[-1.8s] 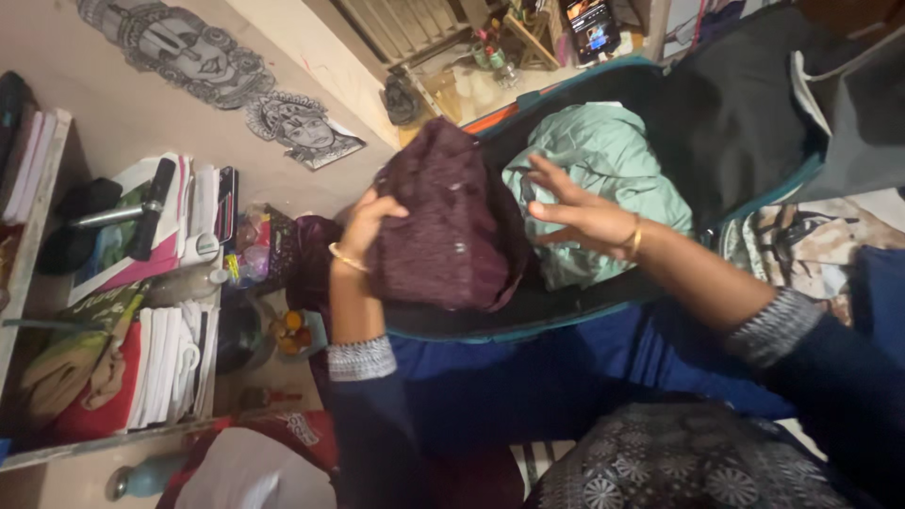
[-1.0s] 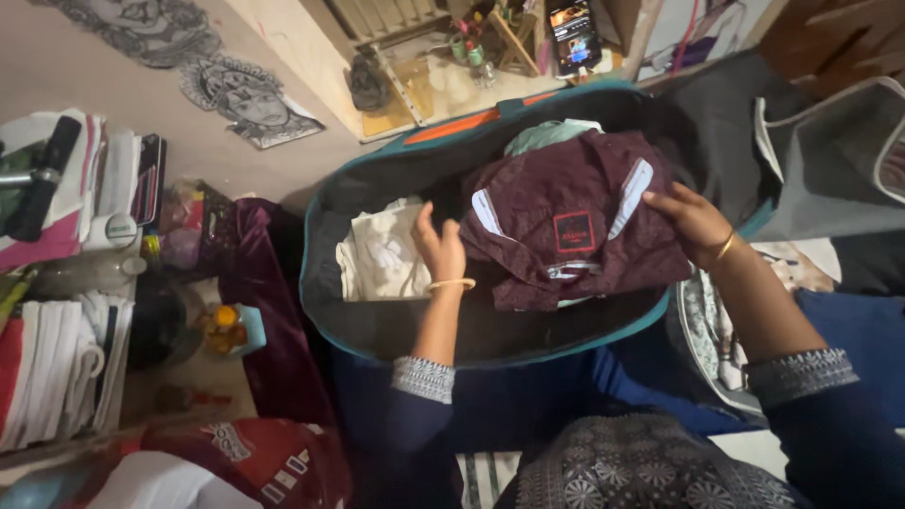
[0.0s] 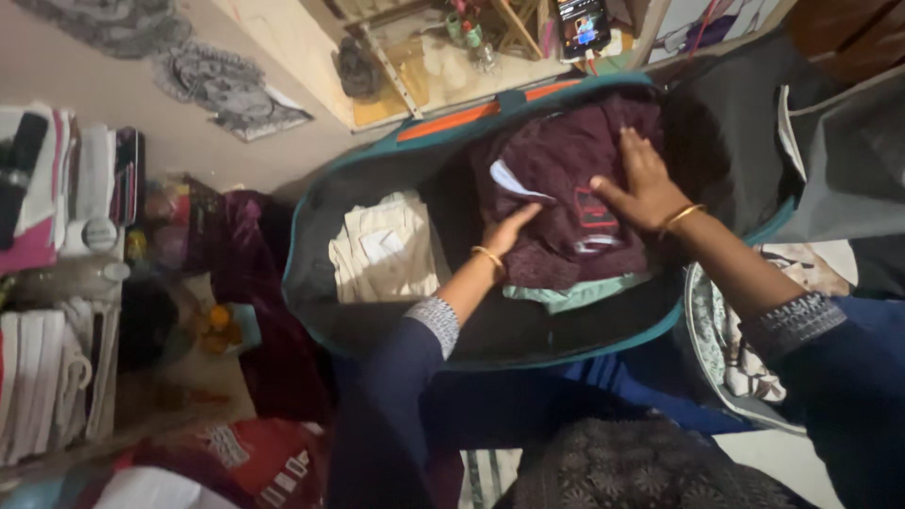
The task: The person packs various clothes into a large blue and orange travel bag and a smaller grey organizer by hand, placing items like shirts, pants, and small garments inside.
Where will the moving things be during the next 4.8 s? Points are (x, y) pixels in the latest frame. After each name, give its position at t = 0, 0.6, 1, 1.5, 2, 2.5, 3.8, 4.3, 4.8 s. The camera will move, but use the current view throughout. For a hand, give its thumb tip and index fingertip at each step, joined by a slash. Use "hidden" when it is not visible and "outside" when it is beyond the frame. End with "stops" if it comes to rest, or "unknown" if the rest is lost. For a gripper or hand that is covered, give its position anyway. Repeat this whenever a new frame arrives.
maroon folded shirt: (573, 195) (553, 201) (565, 203) (572, 199) (572, 199) (572, 199) hidden hidden hidden
cream folded trousers: (385, 252) (385, 252) (385, 252) (378, 275) (389, 269) (412, 228) (584, 198) (597, 238) (597, 238)
blue and orange travel bag: (488, 238) (488, 238) (488, 238) (488, 238) (488, 238) (488, 238) (488, 238) (501, 226) (502, 280)
left hand: (536, 209)/(493, 198) (542, 214)/(563, 209) (540, 214)/(558, 220) (356, 260)/(332, 273) (383, 270)/(379, 281) (360, 245)/(391, 226) (593, 206)/(560, 142) (332, 352)/(299, 325) (351, 436)/(343, 405)
right hand: (596, 185)/(627, 127) (575, 199)/(600, 152) (604, 192)/(623, 153) (539, 232)/(541, 204) (409, 292)/(416, 292) (424, 232)/(414, 206) (589, 170)/(602, 115) (699, 279)/(694, 283) (725, 293)/(715, 290)

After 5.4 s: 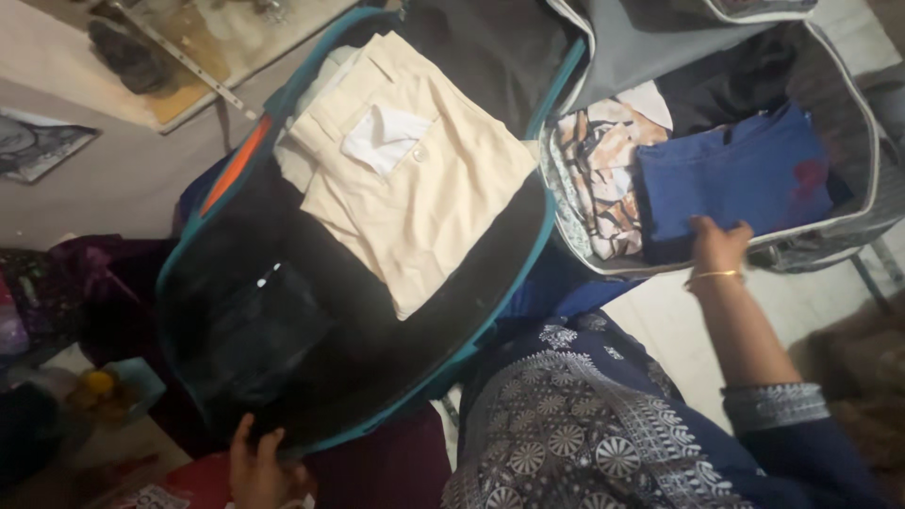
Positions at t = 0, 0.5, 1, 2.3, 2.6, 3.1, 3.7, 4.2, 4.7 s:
blue and orange travel bag: (361, 247) (356, 245) (391, 245) (356, 261) stops
plain blue folded garment: (733, 181) (724, 180) (736, 179) (457, 227) (302, 348) (342, 279) (368, 283) (355, 272) (342, 258)
left hand: (283, 423)/(251, 416) (286, 426)/(242, 431) (285, 435)/(242, 433) (199, 278)/(272, 243) (197, 358)/(242, 320) (352, 306)/(336, 304) (367, 310)/(332, 293) (367, 319)/(332, 254) (358, 294)/(340, 266)
right hand: (695, 215)/(735, 215) (741, 205)/(744, 214) (742, 172)/(722, 169) (474, 184)/(457, 195) (313, 300)/(305, 295) (354, 281)/(362, 245) (394, 280)/(410, 264) (379, 293)/(376, 272) (353, 303)/(333, 281)

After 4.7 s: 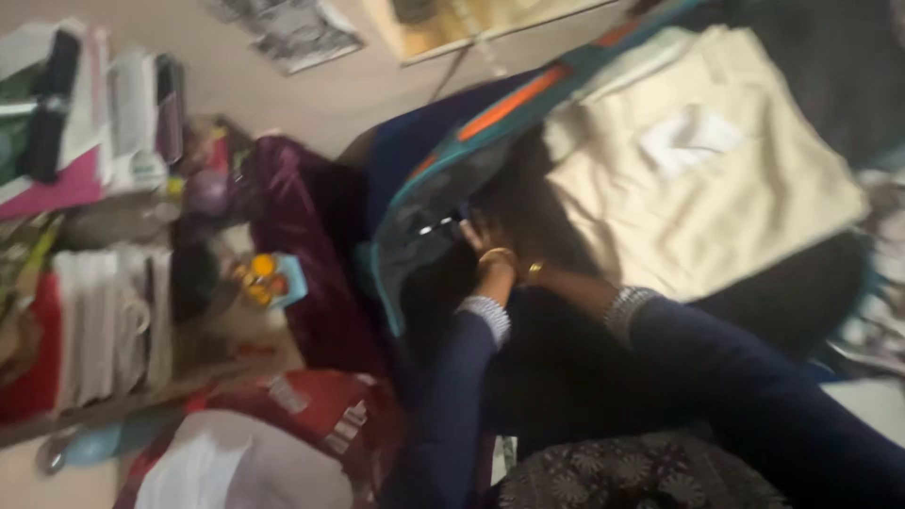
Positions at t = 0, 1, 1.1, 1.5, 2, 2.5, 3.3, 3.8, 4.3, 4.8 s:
plain blue folded garment: (516, 219) (532, 229) (532, 229) (532, 229) (532, 229) hidden hidden hidden hidden hidden
blue polka-dot garment: hidden outside outside outside outside (502, 265) (505, 255) (493, 223) (515, 210) (515, 210)
left hand: (514, 260)/(505, 226) (548, 286)/(536, 253) (548, 287)/(536, 253) (550, 284)/(533, 260) (530, 185)/(545, 188) (460, 249)/(455, 251) (525, 308)/(500, 306) (503, 291)/(504, 280) (531, 309)/(533, 269) (523, 300)/(493, 287)
right hand: (510, 267)/(497, 239) outside outside outside outside (527, 278)/(522, 258) (548, 287)/(556, 265) (538, 310)/(534, 276) outside outside

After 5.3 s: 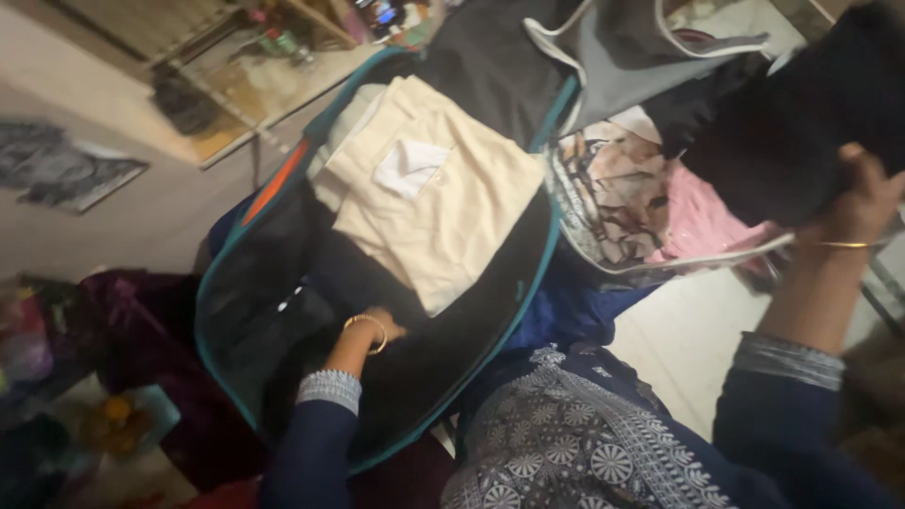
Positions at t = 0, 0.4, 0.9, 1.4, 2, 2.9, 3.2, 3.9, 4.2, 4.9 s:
black folded garment: (799, 120) (415, 204) (349, 314) (359, 296) stops
pink folded top: (707, 219) (707, 219) (707, 219) (707, 219) (733, 197) (756, 187) (757, 160) (677, 143) (659, 176) (648, 161)
white embroidered top: hidden hidden hidden hidden hidden hidden (684, 152) (583, 171) (524, 345) (524, 345)
left hand: (405, 330)/(389, 327) (239, 286)/(306, 259) (340, 329)/(307, 332) (373, 307)/(324, 289) (413, 313)/(389, 294) (395, 302)/(378, 291) (380, 313)/(360, 284) (376, 325)/(360, 300) (378, 328)/(361, 303) (354, 305)/(351, 293)
right hand: (844, 161)/(874, 119) (454, 182)/(458, 156) (392, 304)/(391, 276) (436, 370)/(402, 347) (727, 219)/(733, 235) (762, 199)/(789, 178) (803, 175)/(844, 123) (721, 160)/(712, 148) (676, 188)/(689, 196) (676, 156)/(667, 150)

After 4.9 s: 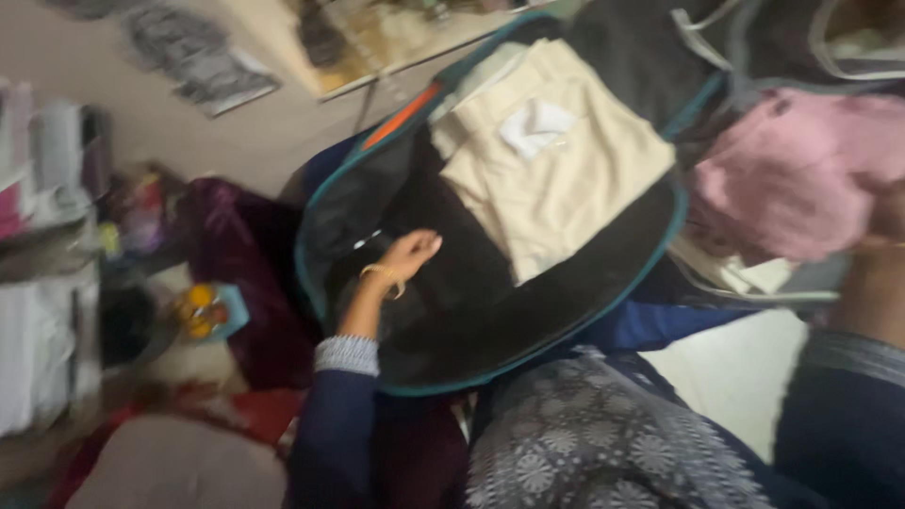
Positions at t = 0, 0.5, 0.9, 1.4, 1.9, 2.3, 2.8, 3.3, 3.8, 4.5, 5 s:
pink folded top: (792, 173) (465, 210) (428, 272) (445, 264) (438, 248) (448, 242) (442, 249) (484, 314) stops
white embroidered top: (735, 269) (735, 269) (735, 269) (735, 269) (735, 269) (758, 190) (760, 191) (575, 168) (423, 286) (440, 255) (438, 234)
left hand: (437, 246)/(433, 236) (305, 211)/(381, 201) (369, 254)/(390, 254) (414, 252)/(410, 254) (474, 272)/(451, 231) (479, 278)/(458, 253) (475, 278)/(466, 264) (369, 231)/(409, 214) (389, 255)/(395, 259) (425, 241)/(382, 231) (479, 264)/(452, 229)
right hand: (827, 173)/(816, 167) (517, 195)/(500, 190) (452, 282)/(442, 272) (469, 291)/(464, 279) (521, 271)/(499, 244) (801, 232)/(821, 243) (792, 191)/(804, 182) (608, 155)/(627, 114) (450, 284)/(445, 262) (639, 302)/(626, 281) (842, 200)/(834, 196)

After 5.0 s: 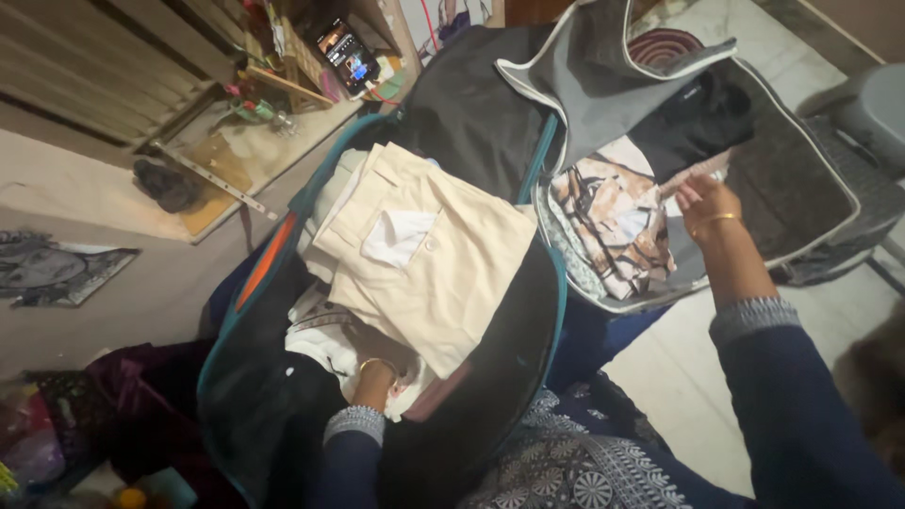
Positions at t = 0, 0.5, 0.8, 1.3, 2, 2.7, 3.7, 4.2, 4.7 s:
white embroidered top: (353, 351) (341, 355) (341, 345) (353, 355) (302, 334) stops
small black garment: (693, 124) (696, 117) (720, 137) (577, 214) (346, 410) (314, 378) (330, 334) (331, 337) (330, 329)
dusty beige-pink garment: (700, 173) (700, 173) (700, 173) (700, 173) (700, 173) (700, 173) (700, 173) (707, 115) (800, 134)
left hand: (412, 350)/(374, 323) (419, 345)/(388, 327) (424, 344)/(395, 329) (418, 372)/(402, 361) (329, 383)/(327, 373) (344, 360)/(280, 354) (403, 349)/(363, 331) (402, 357)/(366, 335) (392, 346)/(376, 334)
right hand: (699, 173)/(693, 170) (681, 132)/(674, 132) (750, 148)/(727, 130) (649, 191)/(625, 184) (390, 336)/(384, 321) (400, 431)/(354, 401) (687, 168)/(685, 169) (687, 146)/(686, 148) (790, 107)/(756, 90)

